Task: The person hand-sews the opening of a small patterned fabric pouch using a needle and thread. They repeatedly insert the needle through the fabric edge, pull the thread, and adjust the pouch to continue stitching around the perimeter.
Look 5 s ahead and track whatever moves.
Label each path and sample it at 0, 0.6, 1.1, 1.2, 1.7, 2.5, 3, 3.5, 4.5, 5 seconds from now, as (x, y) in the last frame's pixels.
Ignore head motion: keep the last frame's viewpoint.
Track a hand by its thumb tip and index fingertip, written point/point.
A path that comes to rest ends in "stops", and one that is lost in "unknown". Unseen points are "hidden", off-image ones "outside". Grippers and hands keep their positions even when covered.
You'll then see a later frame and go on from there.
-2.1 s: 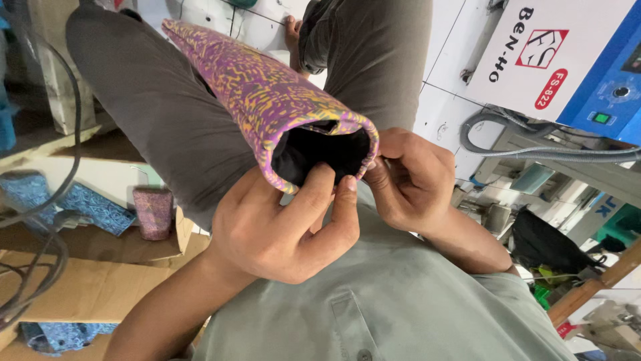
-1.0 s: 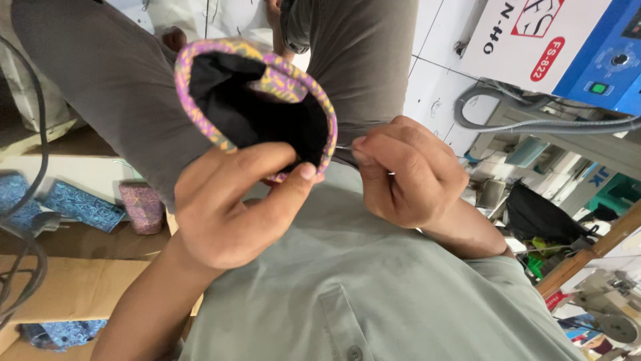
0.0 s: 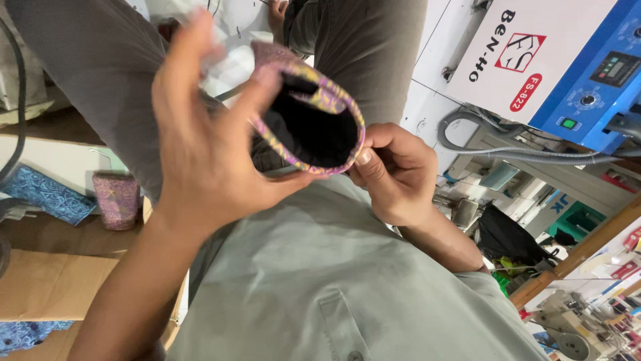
purple and yellow patterned fabric pouch: (302, 112) (315, 183) (385, 219) (386, 219) (391, 227) (294, 193) (313, 215) (318, 207) (329, 191) (348, 191)
sewing needle with black thread: hidden hidden hidden hidden hidden (375, 208) (389, 206) (376, 199) (350, 195) (382, 163)
left hand: (323, 157)/(275, 86) (321, 184)/(309, 194) (399, 245)/(351, 213) (402, 252)/(354, 224) (417, 266)/(356, 232) (276, 225)/(238, 152) (313, 249)/(268, 197) (316, 245)/(279, 190) (321, 226)/(293, 173) (339, 219)/(326, 186)
right hand: (362, 153)/(353, 148) (373, 154)/(381, 143) (404, 132)/(385, 146) (401, 123)/(384, 141) (400, 119)/(386, 134) (393, 198)/(407, 201) (391, 198)/(409, 197) (390, 184)/(388, 177) (376, 162)/(376, 158) (381, 182)/(377, 166)

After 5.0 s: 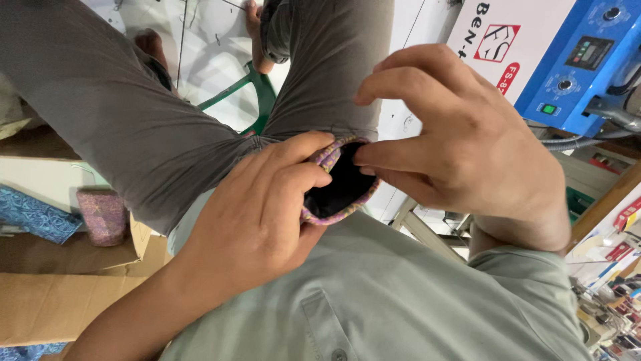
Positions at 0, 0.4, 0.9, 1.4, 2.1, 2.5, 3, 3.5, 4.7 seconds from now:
purple and yellow patterned fabric pouch: (339, 180) (328, 178) (347, 156) (336, 192) (323, 189) (349, 219) (387, 236) (408, 261) (322, 197)
sewing needle with black thread: (371, 151) (403, 115) (453, 58) (418, 26) hidden hidden hidden hidden hidden
left hand: (332, 209)/(315, 175) (322, 201)/(314, 159) (353, 183)/(328, 159) (351, 220)/(352, 142) (315, 213)/(294, 181) (329, 255)/(324, 199) (374, 270)/(362, 205) (399, 278)/(371, 233) (299, 221)/(305, 157)
right hand: (372, 171)/(366, 154) (368, 186)/(352, 192) (461, 80)/(433, 90) (432, 37)/(424, 64) (555, 118)/(521, 124) (548, 87)/(518, 93) (454, 63)/(425, 80) (451, 142)/(424, 126) (466, 184)/(449, 174)

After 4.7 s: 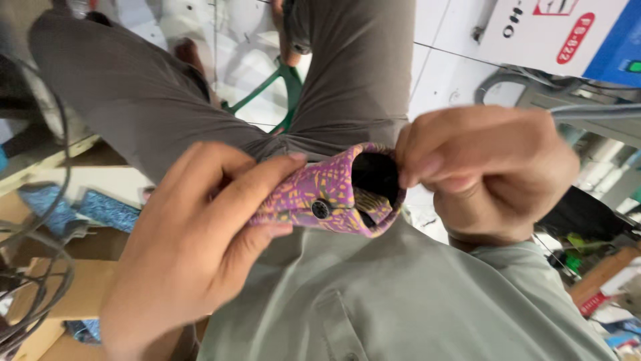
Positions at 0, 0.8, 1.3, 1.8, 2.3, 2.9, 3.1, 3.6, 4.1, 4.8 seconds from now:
purple and yellow patterned fabric pouch: (311, 196) (291, 190) (302, 182) (376, 254) (385, 256) (339, 188) (333, 167) (319, 153) (308, 149) (313, 146)
sewing needle with black thread: hidden (321, 188) (336, 175) (426, 186) (438, 183) hidden hidden hidden hidden (328, 135)
left hand: (289, 222)/(288, 157) (267, 203)/(276, 151) (298, 211)/(284, 151) (381, 294)/(355, 231) (390, 300)/(368, 235) (317, 225)/(307, 164) (308, 164)/(300, 122) (317, 173)/(318, 141) (297, 113)/(288, 144) (318, 113)/(308, 148)
right hand: (451, 174)/(437, 163) (361, 170)/(345, 156) (362, 152)/(356, 148) (431, 167)/(429, 157) (434, 166)/(434, 157) (509, 102)/(497, 96) (470, 92)/(453, 91) (385, 36)/(396, 87) (348, 73)/(353, 83) (353, 143)/(336, 124)

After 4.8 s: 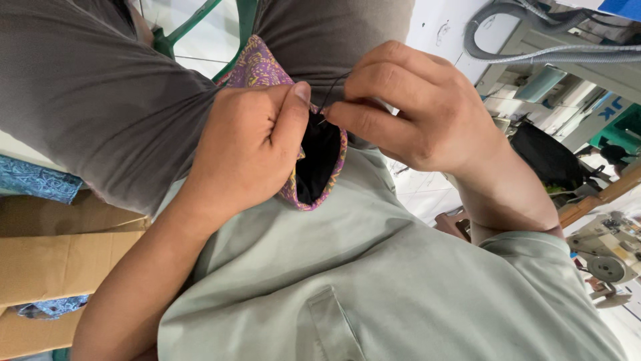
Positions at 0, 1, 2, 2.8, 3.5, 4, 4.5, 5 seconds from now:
purple and yellow patterned fabric pouch: (301, 130) (301, 135) (240, 128) (200, 114) (187, 151) (132, 132) (249, 175) (230, 157)
sewing needle with black thread: (322, 120) (324, 122) hidden hidden hidden hidden hidden (277, 197)
left hand: (308, 87)/(293, 131) (309, 94)/(297, 134) (215, 86)/(211, 86) (199, 139)/(190, 138) (148, 149)/(153, 167) (8, 121)/outside (221, 213)/(211, 204) (204, 219)/(200, 235)
right hand: (353, 130)/(335, 107) (337, 109)/(341, 94) outside/(348, 18) (222, 69)/(222, 65) (182, 143)/(190, 132) outside (297, 147)/(305, 144) (319, 172)/(285, 172)

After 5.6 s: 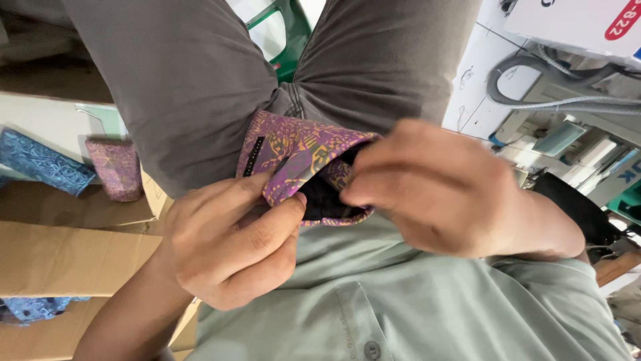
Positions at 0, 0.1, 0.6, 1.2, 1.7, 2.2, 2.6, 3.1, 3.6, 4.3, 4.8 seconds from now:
purple and yellow patterned fabric pouch: (301, 163) (300, 161) (295, 160) (291, 156) (293, 155) (295, 154) (301, 151) (301, 152) (302, 142) (311, 143) (320, 134)
sewing needle with black thread: (340, 202) (339, 201) (325, 198) (320, 189) (325, 186) (330, 183) (326, 185) (323, 186) hidden hidden hidden
left hand: (291, 221)/(283, 227) (289, 218)/(281, 226) (289, 212)/(281, 224) (293, 197)/(276, 213) (304, 193)/(282, 202) (307, 193)/(286, 200) (308, 185)/(289, 194) (321, 190)/(269, 193) (324, 181)/(245, 180) (330, 170)/(303, 163) (333, 170)/(337, 168)
right hand: (389, 184)/(363, 183) (379, 176)/(352, 175) (372, 191)/(340, 175) (364, 190)/(335, 173) (342, 187)/(340, 170) (365, 184)/(360, 168) (354, 185)/(347, 171) (359, 183)/(359, 169) (335, 192)/(324, 174) (396, 180)/(394, 184) (402, 173)/(397, 157)

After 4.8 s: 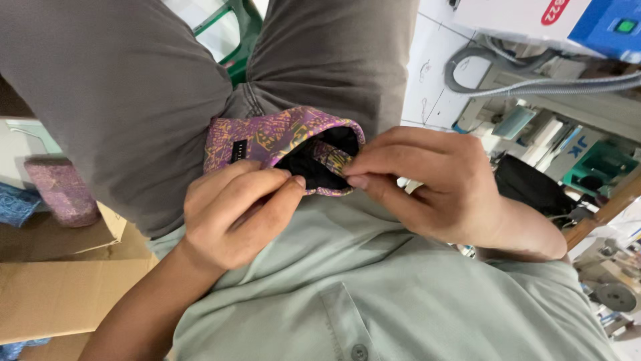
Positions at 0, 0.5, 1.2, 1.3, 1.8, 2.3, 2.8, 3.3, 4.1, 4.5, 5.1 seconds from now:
sewing needle with black thread: hidden (371, 188) (327, 165) (326, 159) hidden hidden hidden (332, 188) (320, 177) (316, 179) hidden
left hand: (298, 182)/(300, 181) (306, 179)/(302, 181) (304, 186)/(304, 187) (301, 190)/(292, 194) (305, 184)/(285, 194) (307, 178)/(308, 181) (303, 182)/(308, 188) (292, 189)/(289, 202) stops
right hand: (364, 179)/(357, 165) (409, 176)/(424, 133) (346, 170)/(355, 139) (349, 167)/(358, 133) (342, 165)/(327, 147) (526, 123)/(512, 123) (502, 109)/(489, 106) (357, 175)/(350, 165) (357, 175)/(333, 160) (346, 178)/(329, 163) (346, 170)/(329, 160)

